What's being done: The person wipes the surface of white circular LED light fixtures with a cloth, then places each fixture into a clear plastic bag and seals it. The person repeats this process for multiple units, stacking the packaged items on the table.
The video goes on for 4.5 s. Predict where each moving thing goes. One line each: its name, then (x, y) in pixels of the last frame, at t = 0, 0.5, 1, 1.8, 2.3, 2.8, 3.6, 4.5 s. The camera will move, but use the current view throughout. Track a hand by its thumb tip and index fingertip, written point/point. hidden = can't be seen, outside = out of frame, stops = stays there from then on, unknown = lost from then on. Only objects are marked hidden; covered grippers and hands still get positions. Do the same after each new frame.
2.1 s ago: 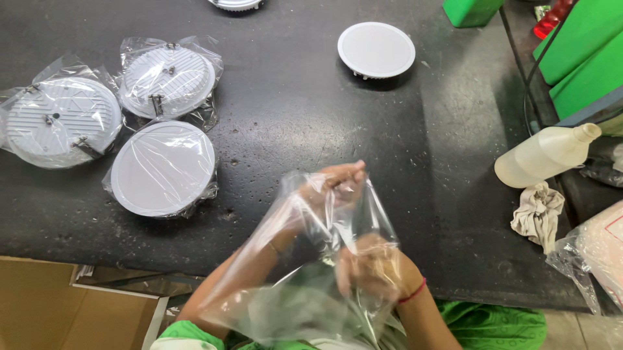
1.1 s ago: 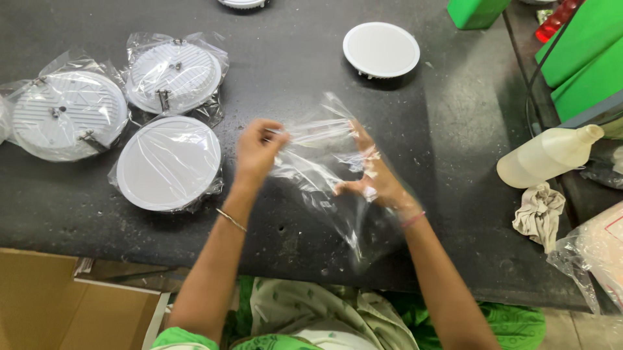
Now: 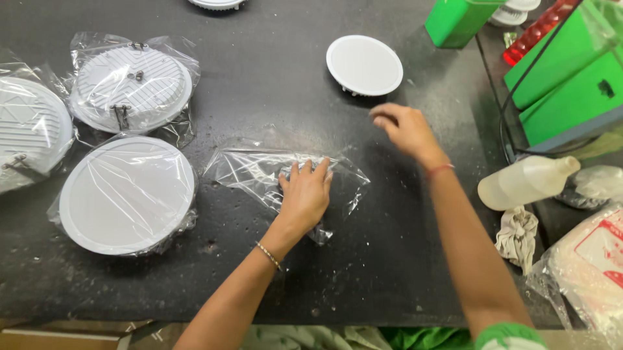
clear plastic bag: (287, 183) (285, 178) (287, 184) (290, 175) (330, 194) (355, 217) (369, 217) (373, 201)
white round LED fixture: (364, 65) (364, 64) (441, 128) (380, 231) (369, 231) (346, 209) (349, 207) (348, 195)
left hand: (330, 177)/(325, 159) (337, 181)/(336, 162) (338, 179)/(338, 160) (367, 217)/(367, 186) (403, 245)/(402, 211) (359, 316)/(371, 249) (340, 226)/(364, 205) (341, 185)/(341, 157)
right hand: (373, 125)/(371, 119) (340, 75)/(346, 57) (498, 122)/(496, 125) (427, 247)/(414, 237) (418, 250)/(408, 239) (394, 237)/(381, 222) (476, 227)/(502, 202) (372, 187)/(360, 162)

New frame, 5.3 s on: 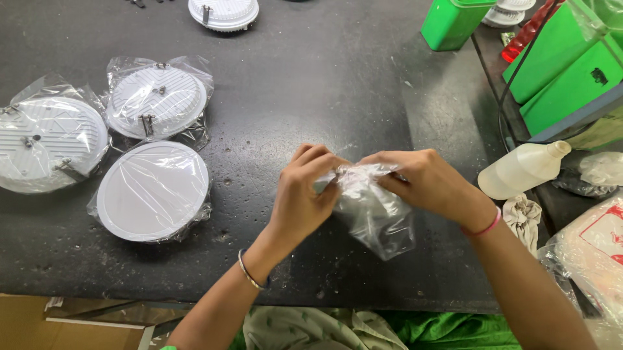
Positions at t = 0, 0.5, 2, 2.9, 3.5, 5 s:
clear plastic bag: (370, 204) (357, 194) (359, 189) (147, 188) (147, 184) (118, 195)
white round LED fixture: (362, 192) (349, 194) (356, 186) (152, 188) (148, 183) (117, 195)
left hand: (348, 182)/(349, 169) (378, 231)/(369, 181) (358, 179)/(366, 157) (94, 229)/(108, 220) (129, 194)/(97, 195) (218, 18)/(197, 21)
right hand: (374, 185)/(361, 164) (379, 176)/(368, 159) (377, 172)/(371, 150) (192, 219)/(171, 218) (224, 211)/(201, 198) (328, 170)/(322, 169)

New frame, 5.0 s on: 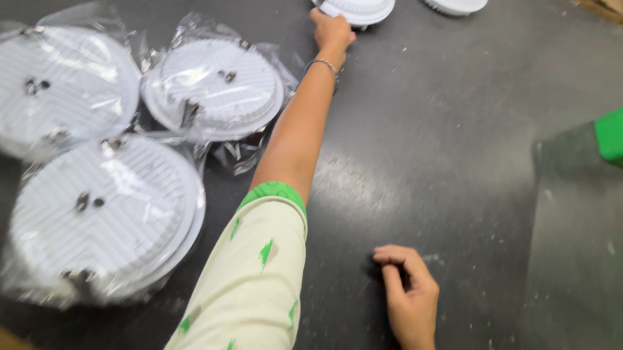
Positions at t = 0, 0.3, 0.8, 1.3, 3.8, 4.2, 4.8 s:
white round LED fixture: (360, 19) (356, 14) (388, 105) (411, 293) (401, 296) stops
white round LED fixture: (355, 6) outside (399, 74) (432, 268) (525, 318) stops
left hand: (342, 2)/outside (333, 1)/outside (356, 90)/(356, 68) (370, 248)/(369, 211) (278, 107)/(317, 128) (268, 163)/(339, 193) (294, 149)/(317, 169)
right hand: (388, 263)/(381, 259) (385, 267)/(377, 264) (380, 248)/(374, 243) (474, 279)/(483, 266) outside outside outside

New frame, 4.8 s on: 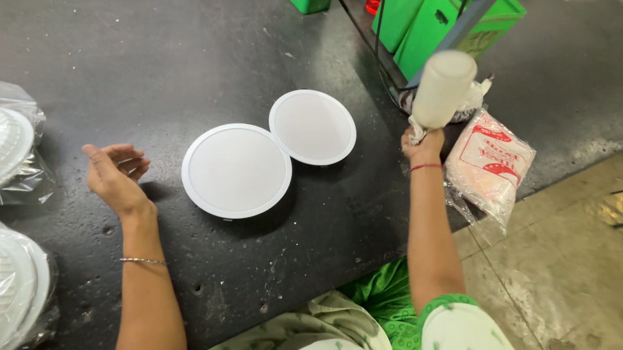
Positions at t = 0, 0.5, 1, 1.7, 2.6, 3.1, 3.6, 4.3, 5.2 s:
white round LED fixture: (237, 170) (237, 170) (237, 170) (202, 182) (219, 182) (214, 182) (215, 182) (136, 153) (136, 153)
white round LED fixture: (312, 127) (312, 127) (312, 127) (312, 127) (312, 127) (312, 127) (312, 127) (313, 125) (295, 146)
off-white cloth rag: (417, 131) (478, 66) (400, 79) (192, 173) (178, 221) (226, 136) (226, 238) (347, 205) (301, 102)
translucent plastic bottle: (443, 89) (433, 92) (414, 113) stops
left hand: (84, 149)/(127, 151) (94, 146)/(139, 151) (165, 140)/(191, 150) (166, 168)/(172, 152) (164, 155)/(181, 152) (171, 166)/(179, 154) (162, 168)/(167, 159) (286, 140)/(273, 126) (270, 165)/(260, 139)
right hand: (436, 103)/(421, 105) (487, 55)/(479, 62) (409, 64)/(403, 74) (221, 190)/(188, 172) (226, 224)/(181, 224) (247, 150)/(225, 138) (257, 249)/(225, 234) (350, 206)/(343, 186) (308, 123)/(295, 108)

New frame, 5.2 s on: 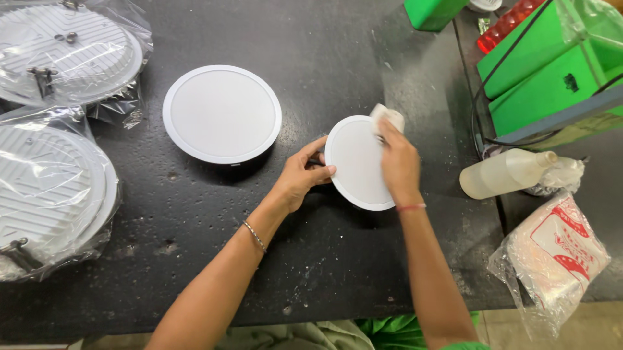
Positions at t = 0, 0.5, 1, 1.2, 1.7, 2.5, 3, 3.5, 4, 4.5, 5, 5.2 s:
white round LED fixture: (222, 114) (222, 114) (222, 114) (222, 114) (222, 114) (221, 111) (303, 132) stops
white round LED fixture: (368, 162) (368, 164) (364, 163) (365, 163) (402, 140) (426, 131) stops
off-white cloth rag: (387, 120) (365, 114) (396, 155) (399, 141) (377, 219) (462, 197) (465, 213) stops
left hand: (335, 171)/(333, 140) (329, 154)/(335, 137) (328, 160)/(329, 138) (327, 159)/(328, 137) (369, 160)/(359, 129) (189, 92)/(172, 85) (301, 139)/(294, 117) (461, 297)/(464, 293) (487, 288)/(510, 275) (496, 291)/(524, 279) stops
right hand: (386, 143)/(380, 123) (367, 139)/(356, 119) (404, 175)/(392, 158) (406, 161)/(396, 143) (392, 238)/(385, 217) (471, 216)/(476, 194) (512, 285)/(531, 270) (514, 277)/(521, 267) (518, 285)/(529, 276) (515, 292)/(532, 286) (527, 293)/(539, 287) (527, 292)/(536, 287)

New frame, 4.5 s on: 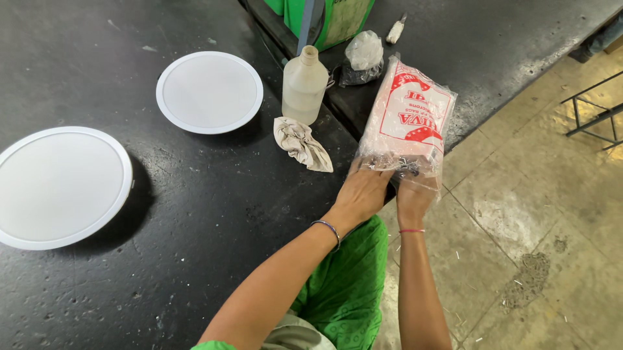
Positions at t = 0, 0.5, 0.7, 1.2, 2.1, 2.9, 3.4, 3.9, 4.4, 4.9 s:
clear plastic bag: hidden hidden hidden (405, 175) (436, 231) (207, 278) (147, 315) (153, 319) (165, 321) (148, 340)
left hand: (385, 186)/(398, 161) (388, 186)/(399, 161) (388, 185)/(400, 159) (393, 183)/(398, 165) (357, 187)/(372, 170) (103, 257)/(113, 257) (82, 265)/(71, 253) (58, 276)/(91, 292) (70, 265)/(101, 272) (91, 247)/(106, 256)
right hand: (410, 171)/(419, 157) (414, 167)/(419, 156) (413, 167)/(418, 157) (400, 190)/(405, 185) (523, 180)/(521, 176) (258, 202)/(249, 183) (168, 232)/(165, 224) (168, 235)/(169, 236) (192, 224)/(194, 231) (228, 201)/(234, 234)

